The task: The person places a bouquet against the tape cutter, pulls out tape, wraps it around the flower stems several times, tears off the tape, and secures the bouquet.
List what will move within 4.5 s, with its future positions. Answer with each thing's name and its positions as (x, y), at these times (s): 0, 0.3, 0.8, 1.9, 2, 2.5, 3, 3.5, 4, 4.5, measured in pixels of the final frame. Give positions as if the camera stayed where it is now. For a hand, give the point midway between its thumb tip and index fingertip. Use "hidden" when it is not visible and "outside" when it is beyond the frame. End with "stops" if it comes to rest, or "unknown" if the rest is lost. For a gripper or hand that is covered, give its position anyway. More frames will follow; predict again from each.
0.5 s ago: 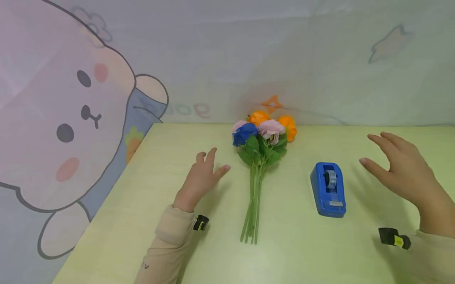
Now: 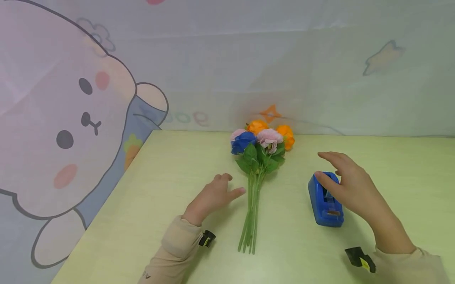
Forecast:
bouquet of artificial flowers: (258, 166) (258, 166) (258, 166) (259, 168) (259, 169) (259, 170) (256, 172) (257, 171) (266, 167) (271, 165)
left hand: (243, 181) (245, 184) (250, 185) (263, 206) (264, 206) (270, 209) (272, 213) (276, 210) stops
right hand: (317, 162) (305, 166) (280, 172) (258, 184) (259, 184) (264, 183) (260, 188) (261, 188) (260, 183) (262, 182)

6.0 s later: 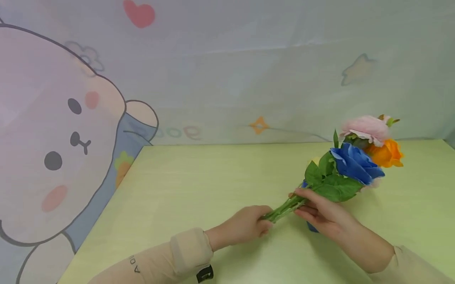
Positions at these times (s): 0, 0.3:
bouquet of artificial flowers: (331, 180) (356, 189)
left hand: (276, 218) (288, 219)
right hand: (297, 187) (314, 191)

